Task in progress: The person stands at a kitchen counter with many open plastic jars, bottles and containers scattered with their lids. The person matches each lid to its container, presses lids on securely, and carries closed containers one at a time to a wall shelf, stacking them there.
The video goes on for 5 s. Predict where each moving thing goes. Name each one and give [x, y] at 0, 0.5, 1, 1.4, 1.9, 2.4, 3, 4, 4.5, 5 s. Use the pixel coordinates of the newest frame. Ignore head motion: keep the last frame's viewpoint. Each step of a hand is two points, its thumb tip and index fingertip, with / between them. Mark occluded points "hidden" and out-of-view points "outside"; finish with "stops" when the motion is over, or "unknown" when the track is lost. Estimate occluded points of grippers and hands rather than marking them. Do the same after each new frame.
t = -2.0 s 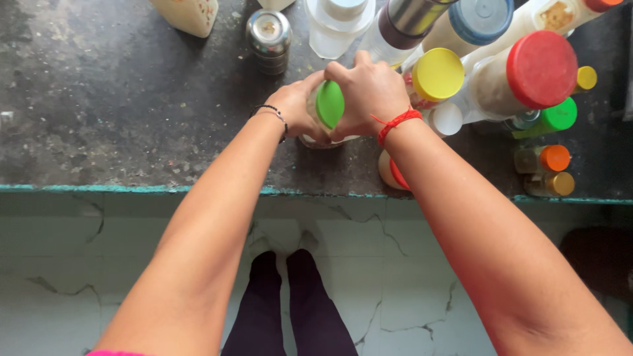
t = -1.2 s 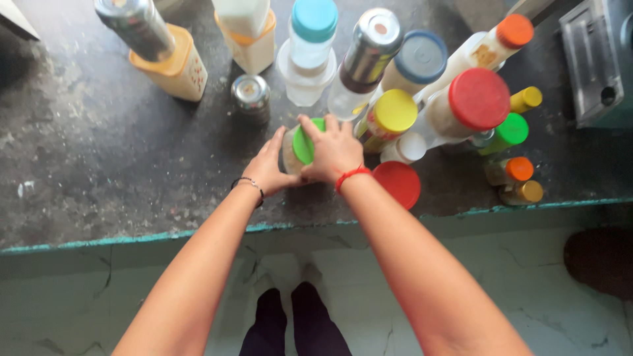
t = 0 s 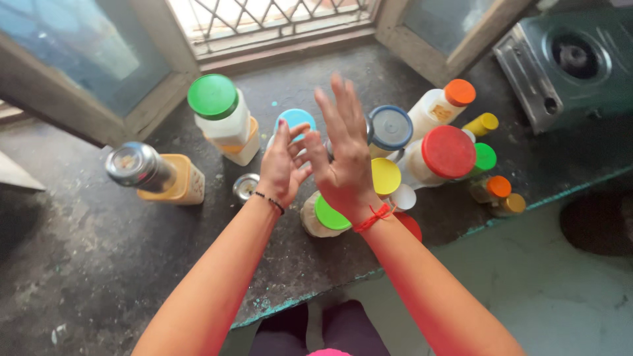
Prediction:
small labelled jar with orange lid: [449, 103] [449, 103] [449, 103] [447, 101] [436, 78] [312, 87] [216, 209] hidden hidden hidden
left hand: [280, 124]/[306, 127] [312, 7]/[345, 12] [390, 102]/[379, 79] [387, 97]/[377, 81] [388, 96]/[381, 63] [316, 116]/[301, 42] [230, 219]/[198, 196] [235, 151]/[234, 143] [361, 85]/[360, 72] [383, 92]/[372, 67]
right hand: [311, 137]/[321, 97] [396, 97]/[406, 79] [501, 50]/[480, 59] [434, 114]/[461, 76] [429, 90]/[443, 56] [306, 99]/[308, 45] [242, 169]/[245, 150] [266, 143]/[269, 136] [437, 91]/[442, 84] [436, 114]/[454, 97]

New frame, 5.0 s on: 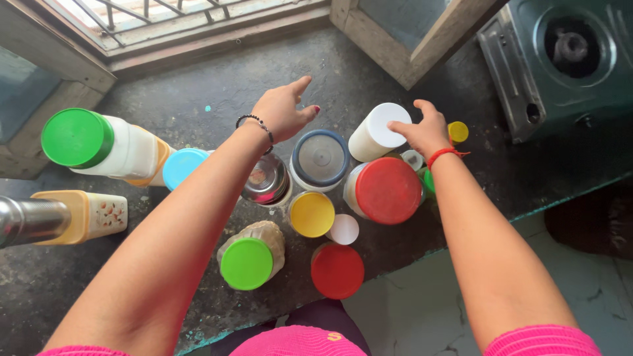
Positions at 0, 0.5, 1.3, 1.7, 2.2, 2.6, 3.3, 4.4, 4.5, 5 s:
tall white plastic canister: [380, 132] [375, 127] [361, 169] outside hidden hidden hidden hidden hidden hidden
left hand: [316, 110]/[306, 75] [308, 103]/[297, 77] [340, 170]/[357, 54] [385, 274]/[397, 133] outside unknown
right hand: [392, 126]/[417, 103] [367, 147]/[383, 100] [481, 93]/[440, 50] [538, 309]/[532, 220] outside unknown

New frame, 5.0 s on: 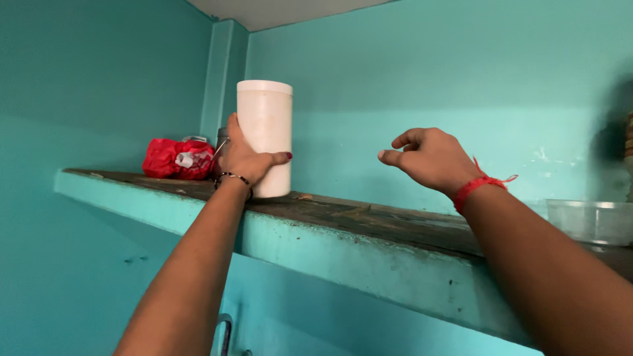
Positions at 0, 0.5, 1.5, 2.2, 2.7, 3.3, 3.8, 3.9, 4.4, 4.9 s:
tall white plastic canister: [264, 138] [262, 148] [245, 146] [240, 146] [238, 145] [237, 145] [244, 146] [235, 143] [209, 142] [189, 139]
left hand: [286, 158]/[233, 114] [280, 172]/[227, 126] [260, 177]/[209, 127] [252, 179]/[207, 127] [257, 174]/[222, 115] [264, 168]/[207, 112] [262, 169]/[221, 124] [252, 169]/[215, 123] [232, 167]/[191, 125] [253, 134]/[228, 97]
right hand: [383, 156]/[398, 149] [389, 167]/[404, 158] [386, 174]/[397, 172] [384, 178]/[399, 178] [339, 152]/[354, 143] [302, 168]/[318, 153] [266, 149]/[292, 138] [261, 153]/[288, 141] [265, 165]/[290, 154] [296, 165]/[326, 158]

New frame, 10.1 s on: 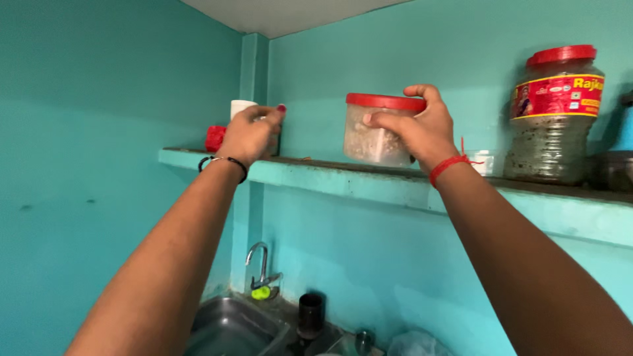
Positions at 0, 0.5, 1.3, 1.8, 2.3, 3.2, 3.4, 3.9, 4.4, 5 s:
round red-lidded tub of grains: [383, 129] [336, 136] [272, 142] [278, 143] [256, 140] hidden hidden hidden hidden hidden
left hand: [283, 108]/[280, 115] [293, 139]/[268, 106] [279, 147]/[257, 122] [281, 152]/[257, 121] [289, 129]/[281, 114] outside unknown
right hand: [371, 121]/[407, 92] [326, 129]/[352, 112] [294, 107]/[306, 109] [296, 118]/[304, 121] [315, 128]/[320, 129] unknown

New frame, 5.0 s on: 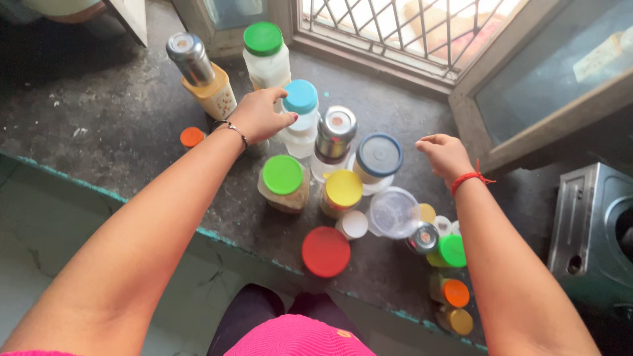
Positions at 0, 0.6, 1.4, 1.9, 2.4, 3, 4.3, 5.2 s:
round translucent tub with red lid: [325, 252] [325, 252] [325, 252] [325, 252] [327, 248] [345, 265] hidden hidden
left hand: [294, 118]/[284, 93] [240, 72]/[235, 56] [334, 144]/[337, 138] [321, 149]/[324, 143] [303, 144]/[308, 136] [329, 157]/[338, 148] unknown
right hand: [419, 143]/[420, 143] [363, 103]/[369, 104] [394, 238]/[409, 243] [348, 250]/[389, 255] [307, 246]/[366, 251] [338, 262]/[413, 279] unknown

